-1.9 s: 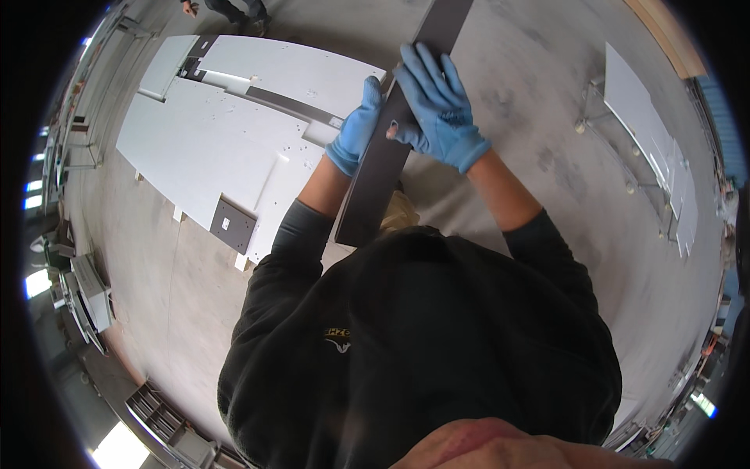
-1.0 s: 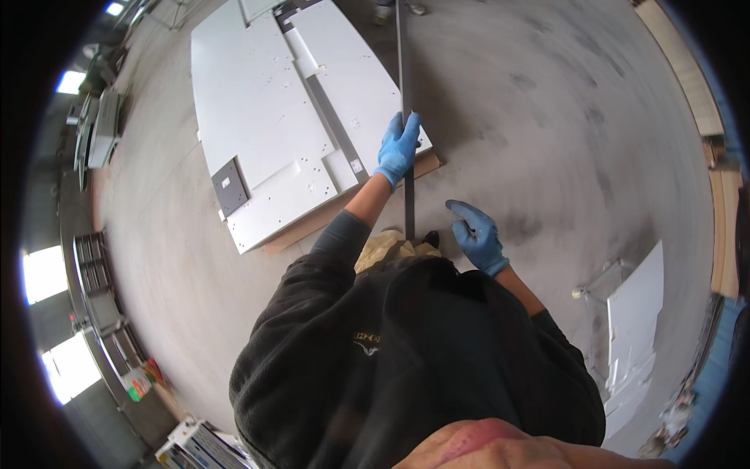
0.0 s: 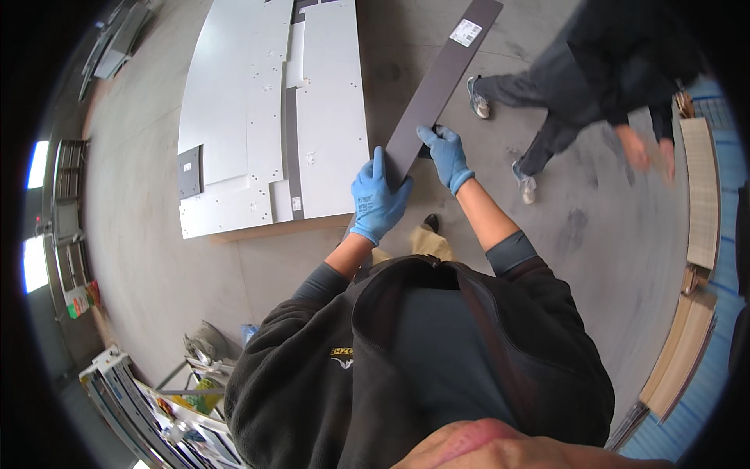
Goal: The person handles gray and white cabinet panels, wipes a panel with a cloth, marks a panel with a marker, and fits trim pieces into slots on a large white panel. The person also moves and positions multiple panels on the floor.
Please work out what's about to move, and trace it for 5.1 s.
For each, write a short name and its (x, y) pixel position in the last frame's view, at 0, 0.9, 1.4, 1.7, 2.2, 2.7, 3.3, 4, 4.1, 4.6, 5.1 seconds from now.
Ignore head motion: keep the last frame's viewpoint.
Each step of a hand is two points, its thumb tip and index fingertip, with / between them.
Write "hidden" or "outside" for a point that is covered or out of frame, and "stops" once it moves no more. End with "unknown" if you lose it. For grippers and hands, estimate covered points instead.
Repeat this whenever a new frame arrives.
long dark gray trim strip with white label: (409, 135) (440, 31) outside outside outside outside outside outside outside outside outside
left hand: (406, 182)/(376, 147) (436, 65)/(413, 33) (436, 6)/outside outside outside outside outside outside outside outside outside
right hand: (418, 127)/(414, 133) (440, 75)/(427, 56) outside outside outside outside outside outside outside outside outside

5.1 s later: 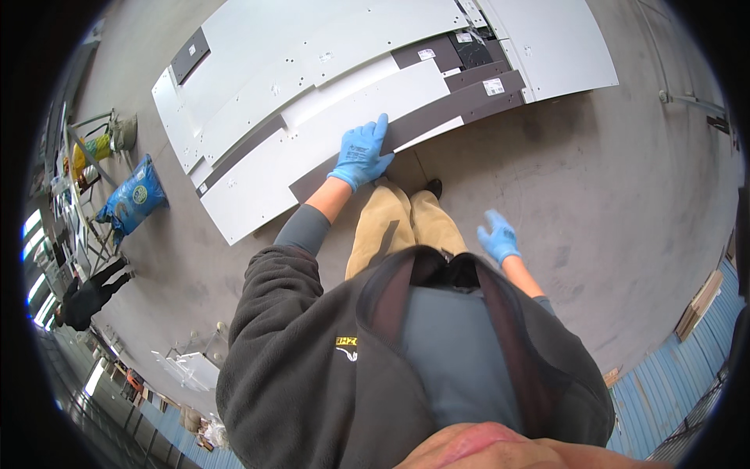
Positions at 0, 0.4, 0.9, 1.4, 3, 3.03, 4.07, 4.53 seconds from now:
long dark gray trim strip with white label: (404, 130) (369, 83) (369, 73) (368, 71) (368, 75) (368, 74) (363, 85) (362, 86)
left hand: (390, 155)/(384, 115) (357, 107)/(352, 77) (356, 93)/(354, 68) (346, 84)/(341, 72) (340, 107)/(320, 94) (340, 108)/(320, 94) unknown
right hand: (480, 228)/(489, 213) (439, 219)/(444, 211) (436, 199)/(438, 197) (434, 197)/(436, 194) (446, 51)/(463, 44) (447, 50)/(464, 43) (436, 56)/(452, 47) (434, 57)/(450, 48)

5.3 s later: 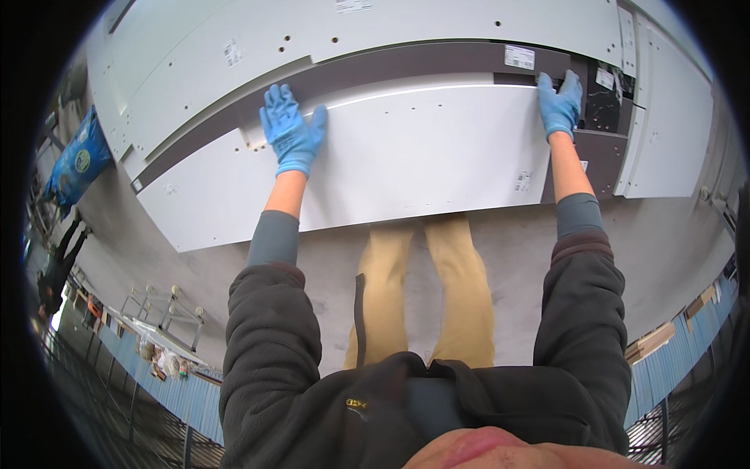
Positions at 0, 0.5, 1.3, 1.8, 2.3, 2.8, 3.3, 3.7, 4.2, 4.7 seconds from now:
left hand: (323, 108)/(283, 85) (321, 109)/(283, 85) (324, 104)/(282, 81) (322, 104)/(280, 83) (324, 100)/(283, 78) (395, 103)/(369, 60) unknown
right hand: (541, 74)/(569, 70) (539, 72)/(566, 69) (536, 72)/(569, 68) (535, 71)/(567, 67) (534, 73)/(561, 68) (540, 72)/(565, 66) (545, 57)/(554, 64) (533, 51)/(542, 55) stops

